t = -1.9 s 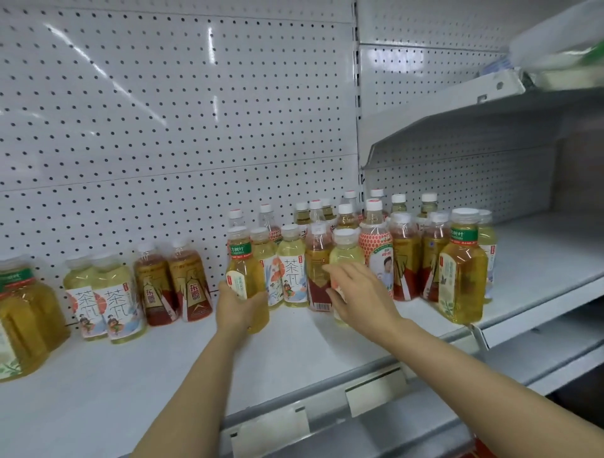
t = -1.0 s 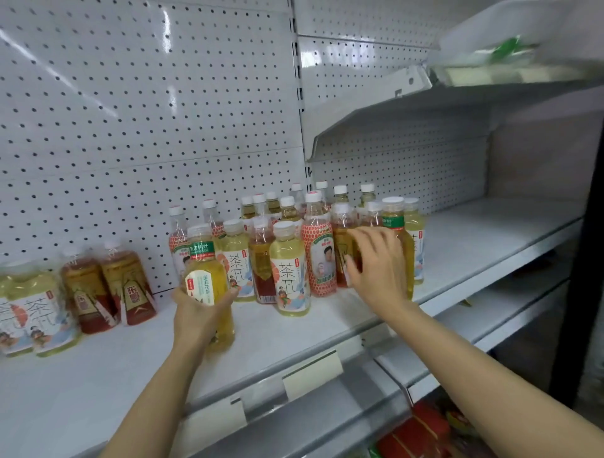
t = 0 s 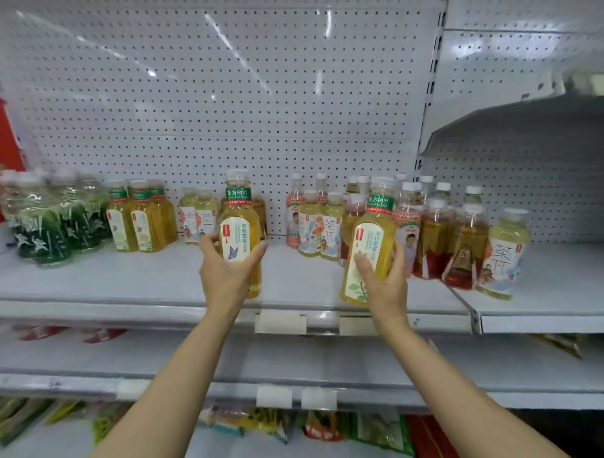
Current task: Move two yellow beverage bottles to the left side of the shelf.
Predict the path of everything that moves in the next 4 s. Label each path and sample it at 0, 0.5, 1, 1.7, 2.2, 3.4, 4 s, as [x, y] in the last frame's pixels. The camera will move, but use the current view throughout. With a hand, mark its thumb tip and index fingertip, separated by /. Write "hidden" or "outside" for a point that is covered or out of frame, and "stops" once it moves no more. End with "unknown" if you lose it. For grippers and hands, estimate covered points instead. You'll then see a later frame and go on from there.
yellow tea bottle with green neck band: [240, 236] [107, 253] [55, 244] [95, 230] [110, 224] stops
yellow tea bottle with green neck band: [370, 244] [218, 263] [148, 245] [130, 232] [140, 226] stops
left hand: [265, 241]/[225, 232] [140, 257]/[99, 252] [86, 248]/[52, 242] [116, 250]/[96, 222] [128, 243]/[110, 222] [278, 238]/[271, 222] [324, 195]/[317, 191]
right hand: [358, 254]/[388, 234] [198, 272]/[235, 252] [130, 254]/[158, 237] [113, 244]/[133, 228] [135, 243]/[144, 240] [300, 245]/[314, 235] [319, 205]/[332, 189]

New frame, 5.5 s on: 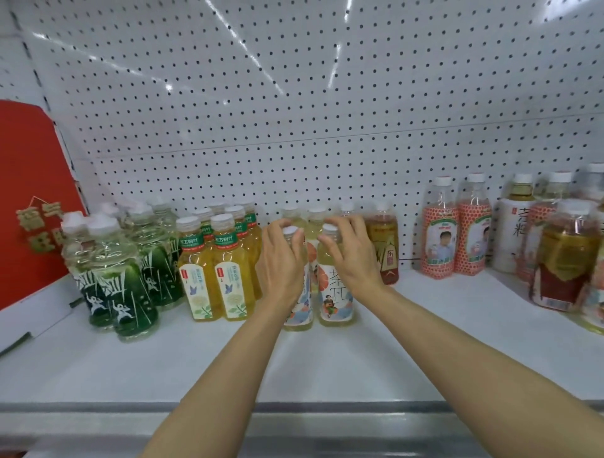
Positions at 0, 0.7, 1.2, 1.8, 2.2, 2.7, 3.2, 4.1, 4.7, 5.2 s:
pale yellow tea bottle with illustrated label: [295, 280] [288, 268] [291, 256] [290, 245] stops
pale yellow tea bottle with illustrated label: [333, 277] [322, 263] [321, 255] [318, 248] stops
pale yellow tea bottle with illustrated label: [595, 288] [595, 288] [595, 288] [595, 288] [595, 288] outside outside outside [434, 346] [307, 308]
pale yellow tea bottle with illustrated label: outside outside outside outside outside outside outside outside outside [465, 325]
left hand: [297, 226]/[288, 223] [304, 279]/[271, 263] [307, 266]/[274, 253] [381, 275]/[355, 242] [582, 320]/[532, 282] outside/[577, 277] outside/[597, 276] outside/[574, 266] [481, 357]/[400, 318] [343, 315]/[292, 295]
right hand: [319, 231]/[325, 221] [311, 278]/[330, 259] [321, 269]/[328, 257] [431, 292]/[447, 271] outside outside outside outside outside [438, 345]/[457, 300]

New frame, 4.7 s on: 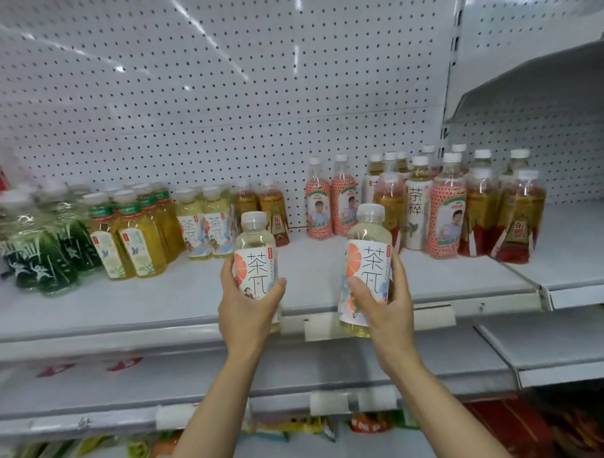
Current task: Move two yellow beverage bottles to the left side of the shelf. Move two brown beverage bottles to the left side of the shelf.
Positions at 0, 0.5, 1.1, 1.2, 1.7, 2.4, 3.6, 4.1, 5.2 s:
pale yellow tea bottle with illustrated label: [257, 272] [189, 259] [184, 240] [183, 239] [196, 234] [190, 235] stops
pale yellow tea bottle with illustrated label: [366, 271] [276, 256] [211, 245] [210, 242] [221, 234] stops
brown drink bottle with gold label: [390, 208] [390, 208] [390, 208] [390, 208] [390, 208] [390, 208] [386, 216] [364, 214] [255, 229]
brown drink bottle with gold label: [517, 218] [517, 218] [517, 218] [517, 218] [517, 218] [517, 218] [517, 218] [523, 220] [304, 232]
left hand: [281, 275]/[235, 255] [216, 262]/[178, 250] [207, 252]/[180, 236] [208, 251]/[181, 234] [213, 247]/[185, 235] [281, 235]/[266, 208] [403, 218]/[381, 211] [385, 214]/[356, 210] [268, 251]/[239, 238]
right hand: [350, 280]/[381, 247] [255, 270]/[277, 242] [196, 259]/[218, 230] [197, 254]/[214, 227] [208, 245]/[226, 226] [328, 244]/[343, 229] [502, 232]/[559, 216] [493, 230]/[538, 207] [287, 246]/[311, 220]

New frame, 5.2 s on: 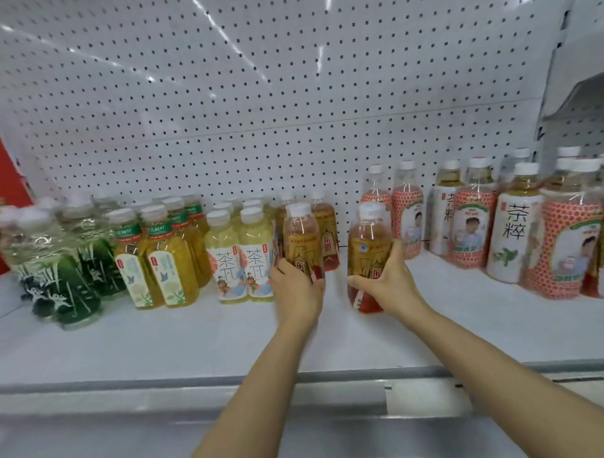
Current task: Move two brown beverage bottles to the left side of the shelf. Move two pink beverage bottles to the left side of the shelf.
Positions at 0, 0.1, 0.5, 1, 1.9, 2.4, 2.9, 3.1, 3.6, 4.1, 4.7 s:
brown drink bottle with gold label: [303, 251] [303, 248] [303, 244] [297, 237] [294, 241] stops
brown drink bottle with gold label: [369, 259] [359, 254] [341, 248] [332, 238] stops
pink patterned bottle with portrait: [567, 231] [567, 231] [567, 231] [567, 231] [567, 231] [567, 231] [567, 231] [563, 230] [564, 232] [519, 230] [363, 251]
brown drink bottle with gold label: outside outside outside outside outside outside outside outside outside [600, 252] [428, 265]
left hand: [318, 280]/[282, 261] [322, 276]/[287, 266] [314, 274]/[288, 268] [309, 256]/[270, 223] [371, 265]/[354, 248] [511, 249]/[482, 226] [602, 231]/[544, 197] [596, 239]/[527, 216] [600, 239]/[533, 230] [557, 237]/[493, 225] [388, 254]/[343, 241]
right hand: [348, 277]/[376, 244] [337, 269]/[367, 240] [326, 268]/[350, 235] [317, 257]/[341, 231] [396, 261]/[409, 247] [584, 279]/[599, 267] outside [583, 245]/outside [582, 249]/outside [579, 258]/outside [414, 278]/[430, 248]

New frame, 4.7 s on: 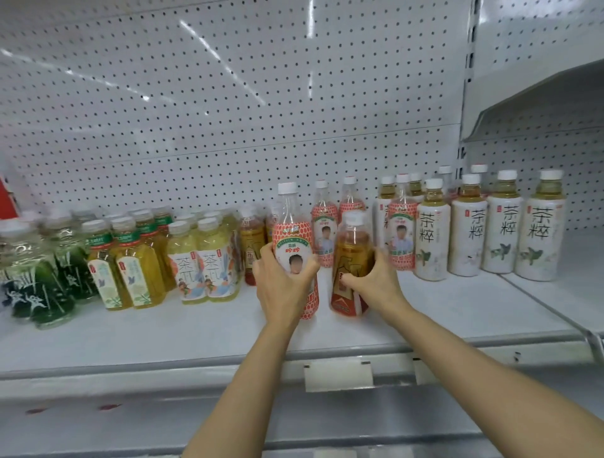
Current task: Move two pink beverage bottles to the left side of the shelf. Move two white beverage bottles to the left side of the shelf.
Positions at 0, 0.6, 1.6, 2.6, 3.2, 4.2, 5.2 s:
pink patterned bottle with portrait: [293, 253] [208, 272] [315, 231] [327, 228] [326, 227] [324, 223] [379, 210]
brown drink bottle with gold label: [352, 264] [264, 262] [258, 259] stops
pink patterned bottle with portrait: [402, 224] [402, 224] [402, 224] [401, 224] [372, 225] [360, 228] [372, 221]
left hand: [313, 255]/[279, 245] [231, 275]/[199, 264] [341, 239]/[306, 228] [346, 235]/[315, 231] [343, 242]/[313, 231] [338, 237]/[311, 222] [452, 236]/[415, 223]
right hand: [339, 276]/[357, 251] [247, 278]/[269, 252] [319, 267]/[333, 234] [391, 197]/[406, 171] [372, 176]/[380, 167] [364, 247]/[382, 232] [478, 223]/[488, 200]

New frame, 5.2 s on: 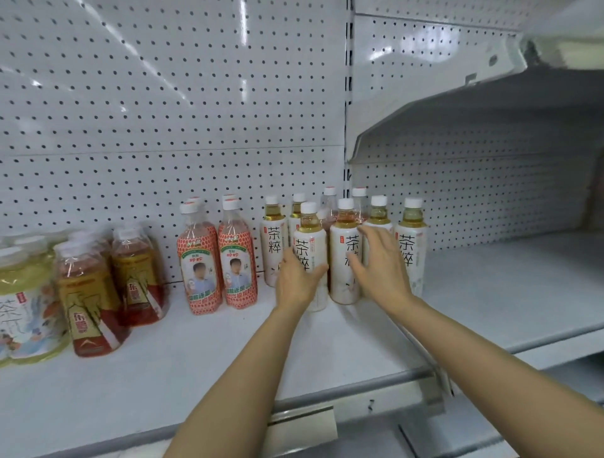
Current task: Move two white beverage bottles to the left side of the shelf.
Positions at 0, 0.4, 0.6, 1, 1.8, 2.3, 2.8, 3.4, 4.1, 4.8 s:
white-label tea bottle: [311, 257] [277, 265] [261, 266] stops
white-label tea bottle: [345, 252] [345, 252] [345, 253] [354, 265] [394, 277] [391, 276] [325, 256] [313, 250] stops
brown drink bottle with gold label: hidden [320, 252] [320, 252] [320, 252] [321, 253] [313, 274] [217, 306] [201, 299] [147, 308] [136, 290]
left hand: [329, 263]/[296, 248] [293, 270]/[271, 260] [275, 273]/[254, 259] [278, 272]/[243, 253] [337, 250]/[302, 240] [336, 268]/[299, 254] [244, 301]/[205, 285] [228, 294]/[186, 278] [173, 297]/[126, 284] [172, 311]/[105, 294]
right hand: [349, 250]/[360, 226] [336, 222]/[358, 193] [333, 208]/[354, 193] [356, 208]/[359, 202] [394, 219]/[394, 212] [363, 272]/[403, 240] [304, 253]/[334, 228] [294, 250]/[324, 226] [238, 250]/[258, 220] [250, 275]/[274, 231]

